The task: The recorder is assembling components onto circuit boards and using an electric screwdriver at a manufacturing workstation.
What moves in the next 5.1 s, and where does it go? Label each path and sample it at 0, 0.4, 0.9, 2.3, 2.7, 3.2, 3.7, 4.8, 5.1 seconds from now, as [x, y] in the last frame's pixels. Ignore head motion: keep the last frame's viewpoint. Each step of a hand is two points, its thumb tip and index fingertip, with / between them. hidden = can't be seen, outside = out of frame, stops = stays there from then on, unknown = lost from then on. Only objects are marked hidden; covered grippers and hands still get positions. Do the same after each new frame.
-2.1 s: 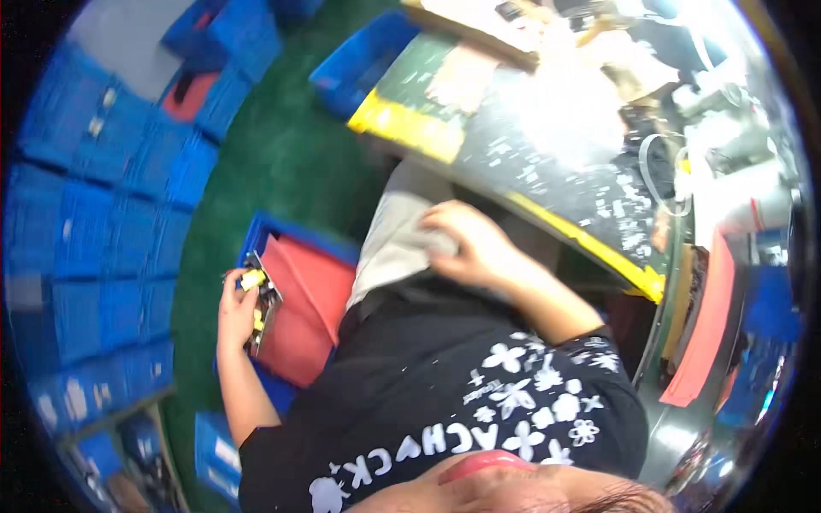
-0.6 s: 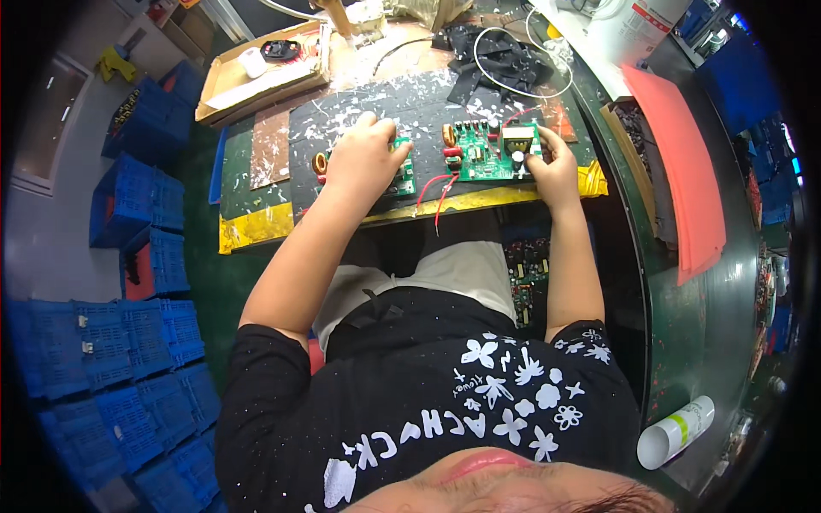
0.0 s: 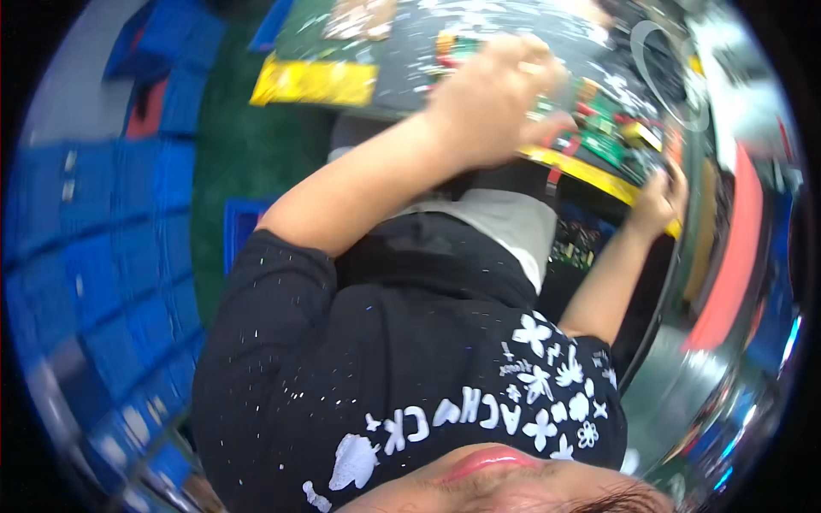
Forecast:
green circuit board with red wires: [468, 62] [468, 62] [468, 62] [468, 62] [468, 62] [468, 62] [468, 62] [489, 79] [498, 80]
green circuit board with red wires: [616, 131] [622, 140] [623, 130] [641, 110] stops
pink foam sheet: [303, 262] [303, 262] [294, 261] [331, 151] [405, 113] [729, 152] [743, 283] [742, 261] [742, 261]
left hand: [562, 132]/[551, 94] [295, 228]/[291, 224] [322, 230]/[320, 227] [471, 222]/[470, 214] [448, 250]/[462, 250] [384, 150]/[354, 130] [418, 45]/[410, 15] [437, 72]/[428, 87] [442, 75]/[433, 85]
right hand: [665, 177]/[671, 164] [671, 175]/[672, 164] [669, 170]/[670, 157] [458, 221]/[441, 181] [546, 193]/[538, 172] [706, 313]/[712, 299] [704, 360]/[704, 358] outside outside

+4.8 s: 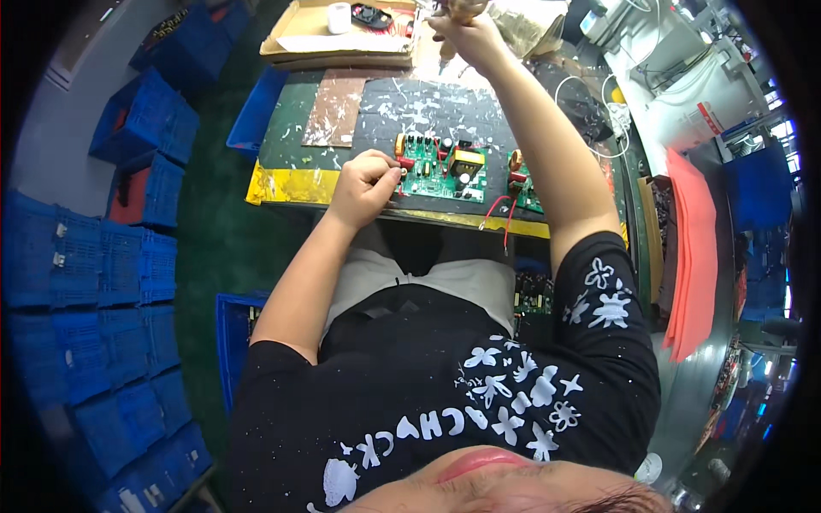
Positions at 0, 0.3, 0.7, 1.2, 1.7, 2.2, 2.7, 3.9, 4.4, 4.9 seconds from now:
glue dispenser gun with orange nozzle: [459, 15] [485, 71] [475, 87] [477, 85] [480, 88] [486, 96] [482, 99] [499, 90] [467, 80] [464, 78]
right hand: [439, 29]/[443, 16] [471, 74]/[461, 34] [456, 92]/[445, 66] [458, 93]/[448, 64] [462, 94]/[458, 66] [465, 111]/[460, 69] [454, 117]/[448, 75] [485, 108]/[477, 62] [456, 94]/[450, 62] [448, 90]/[445, 82]

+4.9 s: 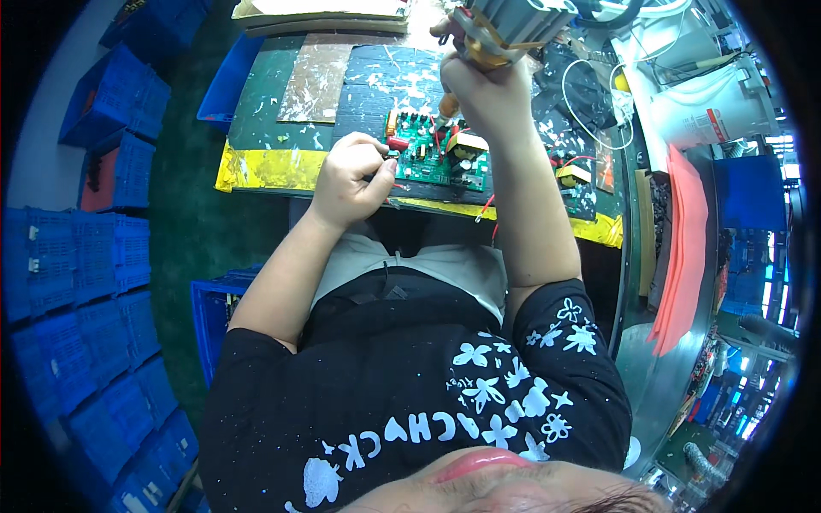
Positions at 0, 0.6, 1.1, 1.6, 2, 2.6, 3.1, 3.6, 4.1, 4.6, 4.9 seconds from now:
glue dispenser gun with orange nozzle: [477, 56] [506, 67] [508, 66] [515, 54] [510, 51] [517, 79] [505, 92] [490, 94] [490, 104] stops
left hand: [393, 164]/[380, 177] [394, 166]/[380, 179] [395, 163]/[381, 180] [393, 163]/[379, 180] [392, 164]/[379, 180] [398, 168]/[380, 181] [390, 166]/[376, 181] [385, 162]/[374, 178] [370, 148]/[363, 166] [369, 143]/[359, 168] [366, 142]/[361, 163]
right hand: [447, 66]/[444, 56] [479, 79]/[474, 34] [479, 79]/[478, 33] [486, 66]/[487, 20] [481, 62]/[478, 17] [493, 82]/[504, 21] [480, 97]/[494, 34] [460, 102]/[472, 42] [462, 108]/[474, 53] [457, 115]/[471, 59] [456, 118]/[470, 57]

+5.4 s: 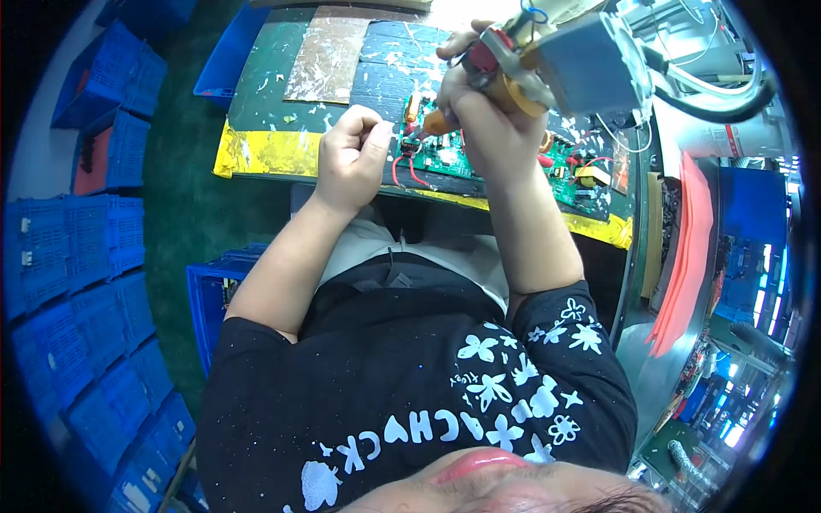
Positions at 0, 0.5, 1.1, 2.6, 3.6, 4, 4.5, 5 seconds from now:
glue dispenser gun with orange nozzle: [494, 82] [495, 79] [493, 87] [514, 91] [555, 95] [543, 85] [560, 96] [525, 91]
right hand: [458, 95]/[469, 20] [458, 91]/[466, 19] [450, 85]/[451, 39] [480, 101]/[494, 41] [529, 97]/[552, 36] [510, 93]/[509, 49] [533, 109]/[539, 48] [500, 110]/[501, 67]

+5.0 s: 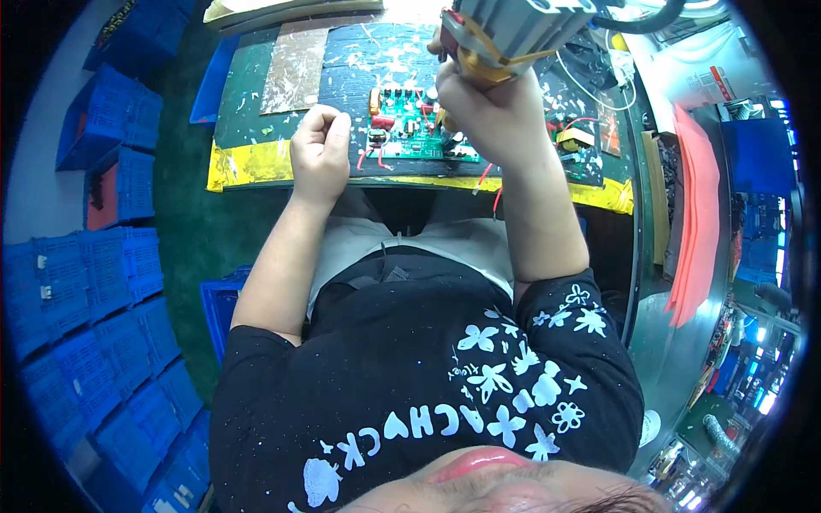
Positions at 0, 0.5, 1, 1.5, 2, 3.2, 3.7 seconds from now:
green circuit board with red wires: [421, 126] [421, 126] [421, 126] [421, 126] [401, 132] [525, 284] [516, 275]
glue dispenser gun with orange nozzle: [477, 62] [527, 80] [529, 80] outside outside stops
left hand: [342, 116]/[344, 128] [340, 117]/[343, 127] [339, 116]/[341, 128] [341, 112]/[343, 123] [314, 106]/[314, 112] [275, 74]/[283, 97] [279, 72]/[287, 94]
right hand: [443, 83]/[435, 41] [501, 92]/[499, 32] [493, 90]/[494, 35] [426, 19]/outside [425, 131]/[434, 128] [525, 293]/[528, 298] [514, 287]/[519, 291]

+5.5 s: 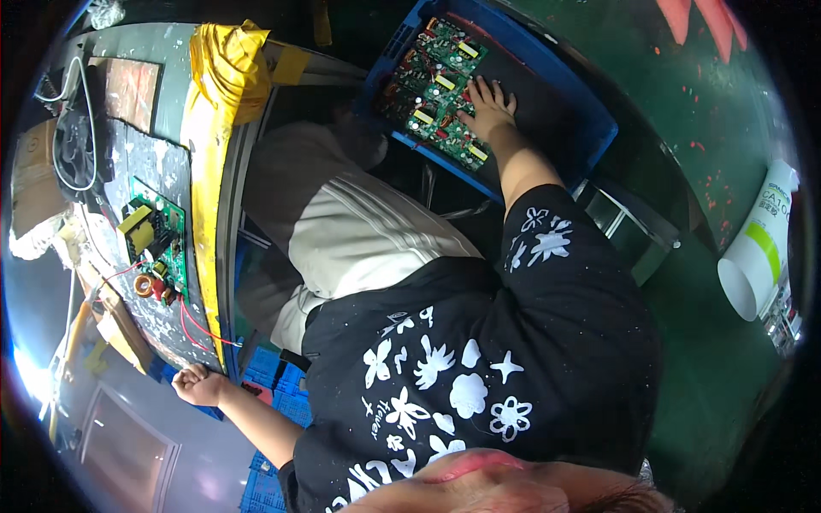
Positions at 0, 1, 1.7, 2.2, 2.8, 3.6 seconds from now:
green circuit board with red wires: [464, 103] [481, 105] stops
green circuit board with red wires: [156, 244] [156, 244] [156, 244] [156, 244] [156, 262] [177, 340]
left hand: [174, 382]/[185, 377] [176, 378]/[188, 375] [180, 383]/[189, 378] [184, 365]/[190, 364] [177, 357]/[185, 358] [175, 367]/[184, 368]
right hand: [461, 112]/[471, 81] [409, 93]/[408, 60] [399, 93]/[399, 59] [350, 149]/[336, 125] [146, 233]/[132, 215] [165, 326]/[152, 314]

